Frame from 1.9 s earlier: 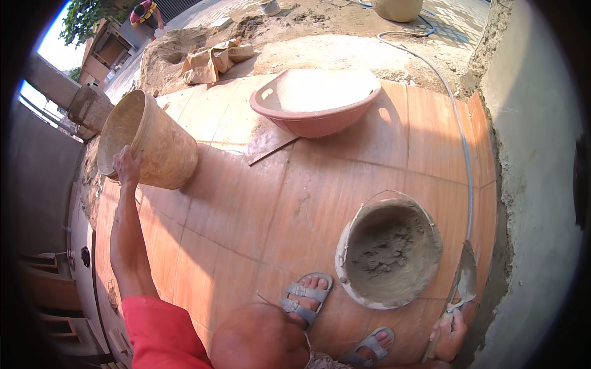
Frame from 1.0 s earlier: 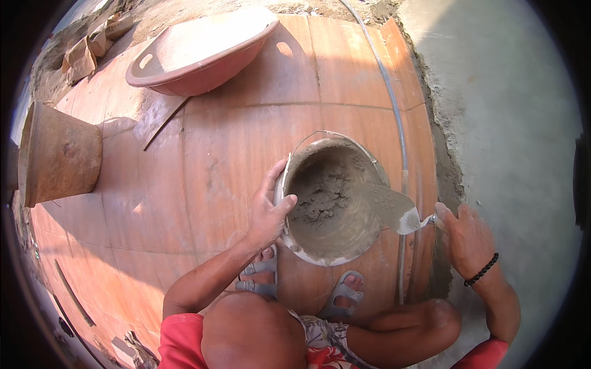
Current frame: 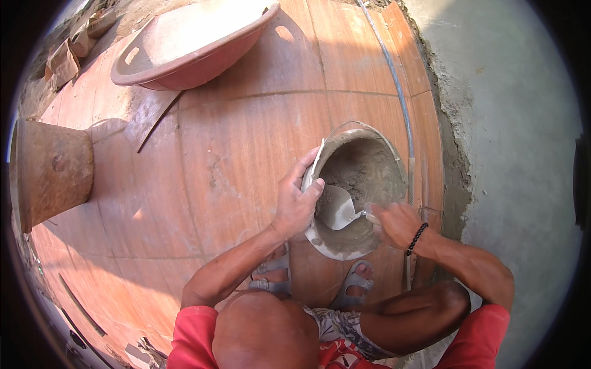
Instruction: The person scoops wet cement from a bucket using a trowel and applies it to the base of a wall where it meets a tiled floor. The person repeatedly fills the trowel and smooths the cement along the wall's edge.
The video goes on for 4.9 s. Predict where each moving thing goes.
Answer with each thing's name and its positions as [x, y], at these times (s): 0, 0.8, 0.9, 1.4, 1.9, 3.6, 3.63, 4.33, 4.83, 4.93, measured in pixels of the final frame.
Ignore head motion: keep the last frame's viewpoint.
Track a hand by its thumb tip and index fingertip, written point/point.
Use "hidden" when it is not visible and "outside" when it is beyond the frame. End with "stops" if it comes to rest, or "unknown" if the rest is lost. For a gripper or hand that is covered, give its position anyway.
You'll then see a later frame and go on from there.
white cement bucket with wire handle: [355, 192] [325, 188] [323, 189] [319, 189] hidden [324, 193] [324, 193] [335, 141] [350, 148] [351, 146]
wooden-handled trowel: [342, 210] [412, 210] [425, 211] [454, 204] [471, 219] [488, 222] [479, 219] [400, 197] [376, 133] [374, 135]
left hand: [321, 182]/[319, 151] [267, 164]/[284, 141] [268, 164]/[280, 142] [272, 165]/[276, 139] unknown
right hand: [380, 225]/[375, 212] [412, 243]/[416, 228] [417, 245]/[422, 232] [448, 230]/[444, 223] [461, 247]/[460, 239] [472, 252]/[470, 244] [468, 247]/[466, 240] [433, 225]/[432, 201] [414, 144]/[407, 124] [413, 144]/[405, 124]

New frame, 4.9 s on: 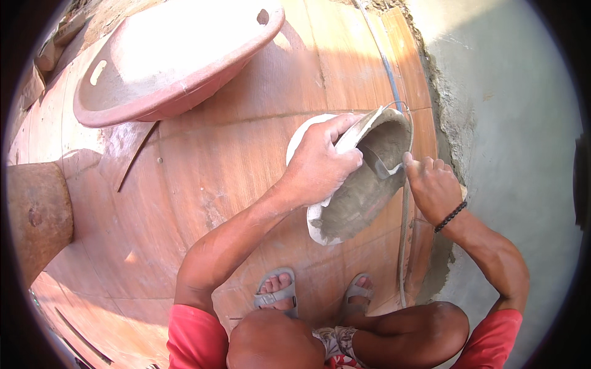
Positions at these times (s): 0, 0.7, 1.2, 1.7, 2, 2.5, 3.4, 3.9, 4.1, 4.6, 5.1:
white cement bucket with wire handle: [353, 173] [374, 181] [380, 172] [331, 160] [310, 160] [313, 158] [303, 161] [286, 161] [285, 160] [285, 156] [289, 156]
wooden-handled trowel: [380, 166] [372, 207] [350, 202] [413, 209] [423, 214] [458, 220] [453, 215] [408, 214] [405, 212] [399, 201] [402, 188]
left hand: [356, 157]/[371, 125] [381, 166]/[389, 131] [374, 140]/[356, 124] [280, 124]/[279, 111] [248, 125]/[257, 113] [254, 114]/[264, 107] [238, 120]/[248, 114] [231, 118]/[243, 115] [235, 118]/[247, 115] stops
right hand: [420, 178]/[413, 156] [395, 215]/[392, 203] [379, 229]/[372, 206] [411, 237]/[417, 223] [420, 248]/[419, 240] [454, 246]/[450, 241] [447, 242]/[444, 237] [405, 244]/[408, 236] [404, 238]/[405, 230] [398, 226]/[398, 219] [396, 206]/[400, 202]

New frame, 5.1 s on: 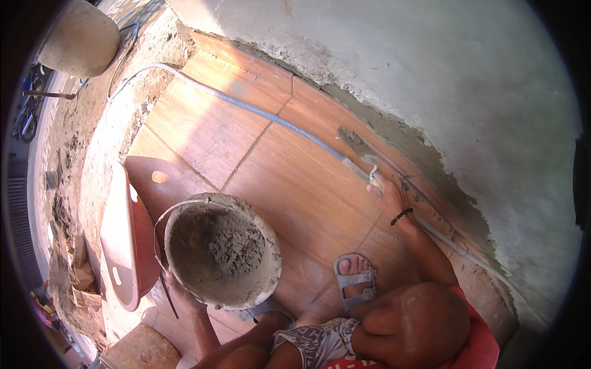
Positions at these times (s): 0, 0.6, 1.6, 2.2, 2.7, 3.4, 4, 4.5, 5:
white cement bucket with wire handle: [222, 251] [224, 250] [223, 253] [225, 252] [224, 251] [227, 249] [233, 239] stops
wooden-handled trowel: [365, 161] [413, 148] [410, 188] [368, 159] [404, 166] [461, 171] [276, 193] [281, 213] [278, 234]
left hand: [166, 274]/[179, 254] [167, 272]/[181, 254] [164, 275]/[177, 258] [167, 274]/[179, 257] [165, 274]/[178, 257] [167, 276]/[175, 255] [211, 226]/[211, 205] [214, 216]/[219, 196] [210, 219]/[212, 201]
right hand: [370, 187]/[376, 174] [422, 189]/[418, 181] [424, 231]/[427, 213] [378, 190]/[382, 177] [410, 199]/[413, 184] [458, 226]/[459, 208] [324, 180]/[303, 165] [317, 198]/[303, 184] [309, 216]/[293, 203]

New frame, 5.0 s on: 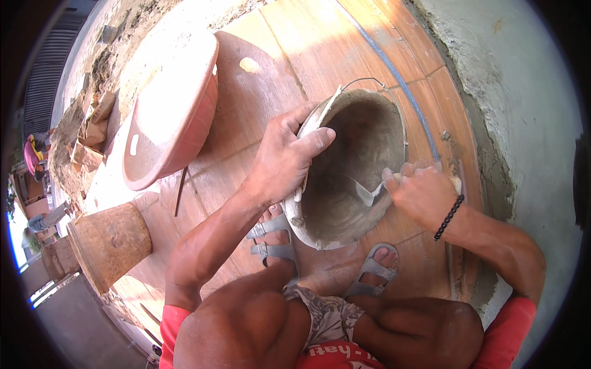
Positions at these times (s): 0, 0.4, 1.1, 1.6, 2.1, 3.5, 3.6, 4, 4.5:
white cement bucket with wire handle: [345, 170] [351, 177] [331, 172] [309, 169] [308, 168] [307, 167] [305, 168] stops
wooden-handled trowel: [362, 191] [356, 205] [389, 214] [455, 221] [504, 204] [485, 207] [491, 186] [514, 206] [491, 215]
left hand: [336, 137]/[337, 119] [340, 151]/[341, 126] [270, 153]/[277, 128] [236, 153]/[247, 129] [236, 147]/[247, 126] [229, 149]/[244, 132] [225, 151]/[239, 135] [226, 152]/[236, 139] [223, 150]/[233, 135]
right hand: [403, 192]/[394, 172] [396, 207]/[385, 189] [411, 243]/[413, 221] [442, 263]/[449, 248] [490, 244]/[491, 233] [475, 245]/[480, 235] [476, 224]/[480, 216] [501, 249]/[501, 239] [480, 246]/[477, 240]

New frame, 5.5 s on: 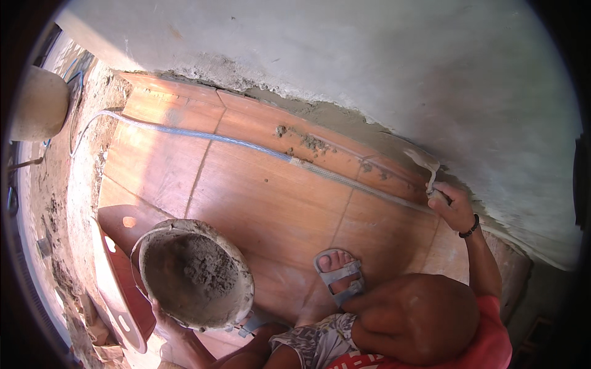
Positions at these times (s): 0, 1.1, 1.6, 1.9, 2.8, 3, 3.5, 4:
white cement bucket with wire handle: [196, 274] [195, 274] [199, 271] [200, 270] [149, 266] [142, 257] [140, 268] [144, 271]
wooden-handled trowel: [422, 159] [349, 170] [314, 152] [322, 149] [250, 249] [194, 218] [178, 220] [193, 235]
left hand: [153, 300]/[160, 283] [152, 302]/[157, 282] [153, 296]/[155, 277] [153, 295]/[157, 275] [137, 267]/[136, 241] [118, 245]/[124, 226] [130, 262]/[125, 237] [139, 272]/[131, 247]
right hand: [432, 203]/[430, 189] [367, 196]/[368, 183] [327, 185]/[335, 172] [333, 189]/[338, 172] [292, 254]/[268, 224] [239, 248]/[218, 221] [200, 246]/[201, 226] [221, 258]/[213, 241]

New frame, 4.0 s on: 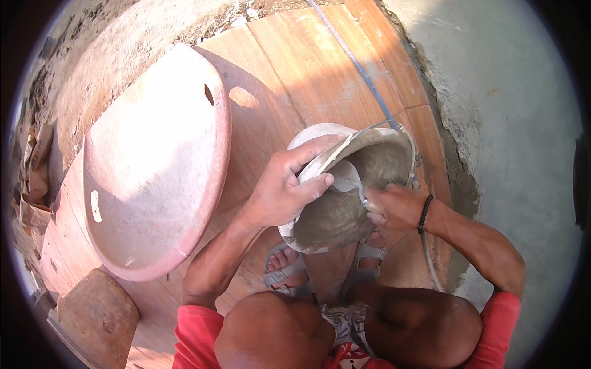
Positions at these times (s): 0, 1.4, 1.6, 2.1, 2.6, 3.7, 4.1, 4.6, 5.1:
white cement bucket with wire handle: [346, 187] [373, 165] [371, 165] [365, 153] [318, 150] [308, 148] stops
wooden-handled trowel: [344, 178] [355, 184] [350, 189] [345, 189] [396, 195] [468, 191] [472, 193] [480, 200] [425, 205]
left hand: [328, 181]/[340, 147] [357, 174]/[357, 132] [355, 176]/[356, 132] [339, 151]/[324, 118] [250, 154]/[246, 124] [233, 151]/[227, 123] [236, 149]/[226, 121] [235, 148]/[228, 120] [238, 152]/[231, 123]
right hand: [373, 216]/[369, 197] [388, 187]/[386, 171] [386, 193]/[380, 177] [382, 210]/[375, 190] [405, 224]/[408, 207] [464, 220]/[462, 215] [468, 224]/[466, 219] [471, 229]/[471, 222] [423, 231]/[425, 225]

